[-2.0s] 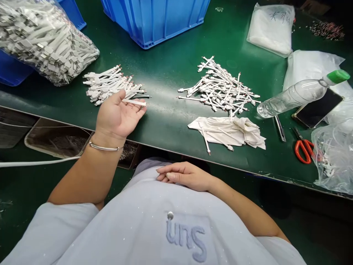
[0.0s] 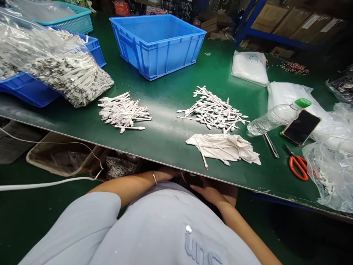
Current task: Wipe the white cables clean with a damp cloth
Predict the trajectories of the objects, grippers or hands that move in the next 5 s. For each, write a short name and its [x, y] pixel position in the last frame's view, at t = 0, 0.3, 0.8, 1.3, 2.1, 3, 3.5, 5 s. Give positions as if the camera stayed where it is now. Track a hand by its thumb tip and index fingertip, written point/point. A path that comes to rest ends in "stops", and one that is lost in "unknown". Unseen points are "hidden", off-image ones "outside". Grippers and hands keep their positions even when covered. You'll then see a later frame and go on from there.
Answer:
short white cable: hidden [205, 200] [204, 175] [240, 153] [219, 143] [213, 140] [216, 139] [215, 137]
small white wiping cloth: [244, 148] [244, 148] [244, 148] [244, 148] [250, 142] [225, 137] [263, 150] [322, 110]
left hand: [189, 168]/[190, 168] [206, 191]/[210, 191] [198, 168]/[199, 164] [224, 150]/[223, 150] [201, 138]/[200, 138] [201, 137]/[199, 139] stops
right hand: [190, 185]/[191, 175] [213, 205]/[209, 202] [220, 183]/[215, 180] [268, 156]/[263, 155] [247, 134]/[247, 137] [230, 140]/[220, 143] [263, 138]/[261, 143] [316, 103]/[316, 98]

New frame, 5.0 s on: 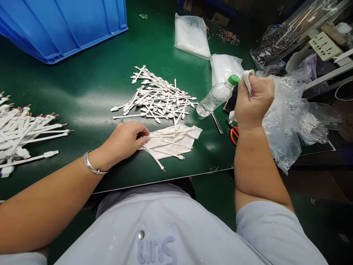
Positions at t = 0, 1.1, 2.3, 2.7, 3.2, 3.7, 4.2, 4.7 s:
short white cable: [164, 135] [164, 137] [157, 137] [157, 137] [159, 137] [158, 138] [165, 134] [167, 134]
small white wiping cloth: [244, 88] [244, 83] [163, 143] [168, 142] [171, 141] [168, 141] [190, 137] [194, 132]
right hand: [240, 82]/[240, 77] [240, 77]/[241, 71] [168, 143]/[159, 143] [175, 144]/[165, 143] [179, 142]/[168, 141] [176, 141]/[165, 140] [186, 145]/[179, 136] [189, 137]/[185, 119]

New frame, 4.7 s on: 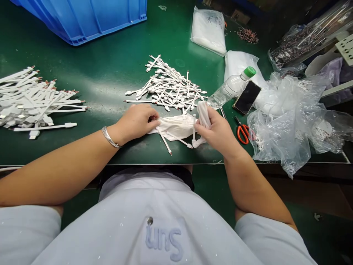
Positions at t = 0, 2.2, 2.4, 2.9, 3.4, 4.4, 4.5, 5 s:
short white cable: [47, 127] outside hidden hidden hidden hidden hidden hidden
short white cable: [175, 121] [190, 142] [186, 140] [181, 132] [187, 132] [184, 132] [181, 133] [184, 134]
small white wiping cloth: [202, 121] [206, 140] [205, 137] [205, 136] [214, 132] [194, 136] [185, 138] [192, 138]
left hand: [159, 122]/[157, 122] outside [46, 102]/[33, 86] [166, 145]/[161, 145] [178, 133]/[174, 137] [175, 136]/[170, 140] stops
right hand: [196, 126]/[195, 108] [196, 138]/[205, 128] [195, 135]/[204, 125] [196, 128]/[207, 121] [211, 127]/[213, 118] [197, 138]/[187, 132] [193, 140]/[183, 134] [196, 141]/[187, 135]

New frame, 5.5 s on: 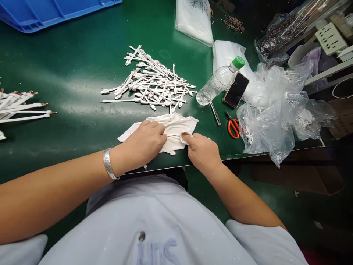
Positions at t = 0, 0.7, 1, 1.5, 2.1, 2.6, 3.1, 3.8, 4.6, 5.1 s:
small white wiping cloth: [185, 139] [208, 138] [210, 142] [189, 147] [186, 145] [188, 135] [188, 136] [199, 135] [196, 130] [196, 133]
left hand: [161, 140]/[159, 145] [161, 137]/[159, 142] [164, 136]/[160, 137] [164, 135]/[159, 141] [164, 136]/[159, 140] [164, 136]/[161, 141] [165, 136]/[161, 140] [166, 136]/[161, 140] [167, 136]/[166, 142] [168, 139]/[166, 140]
right hand: [191, 141]/[180, 135] [202, 135]/[199, 131] [207, 136]/[203, 136] [178, 144]/[169, 144] [182, 143]/[173, 141] [189, 138]/[181, 136] [190, 140]/[182, 139] [197, 134]/[191, 134] [193, 135]/[188, 131] [192, 138]/[187, 136]

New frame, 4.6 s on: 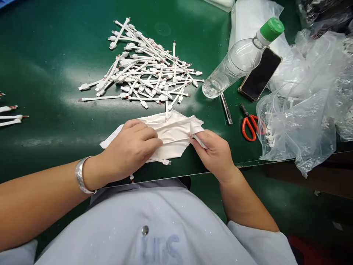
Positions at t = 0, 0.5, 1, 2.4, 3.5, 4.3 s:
short white cable: [175, 141] [174, 145] [174, 147] [172, 141] hidden [168, 128]
small white wiping cloth: [196, 135] [197, 137] [206, 135] [200, 156] [152, 194] outside
left hand: [158, 144]/[158, 149] [160, 148]/[158, 147] [159, 147]/[159, 146] [158, 144]/[155, 145] [150, 177]/[146, 176] [147, 140]/[150, 141]
right hand: [193, 140]/[187, 135] [192, 144]/[186, 141] [199, 139]/[195, 130] [196, 160]/[190, 155] [165, 197]/[162, 176] outside/[320, 87]

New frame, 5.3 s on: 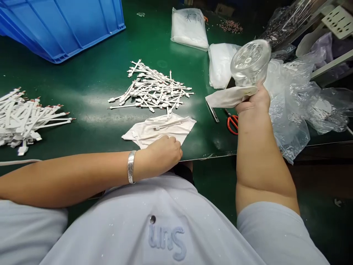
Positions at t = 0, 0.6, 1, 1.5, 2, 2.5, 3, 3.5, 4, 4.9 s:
short white cable: hidden hidden hidden [163, 144] [166, 142] [168, 142] [170, 135] [170, 137] [166, 131] [163, 133]
short white cable: [145, 157] [145, 157] [145, 157] [145, 157] [145, 157] [145, 157] [145, 157] [145, 157] [145, 157] [141, 142]
small white wiping cloth: hidden [235, 88] [203, 135] [172, 146] [181, 145] [185, 147] [186, 140] [186, 138] [195, 137] [196, 150]
left hand: [171, 156]/[171, 157] [165, 130]/[175, 135] [157, 144]/[157, 146] [159, 140]/[157, 144] [158, 139]/[156, 145] [158, 139]/[154, 147] [157, 141]/[156, 144] [160, 138]/[158, 145] [151, 128]/[152, 126] [133, 136]/[134, 137]

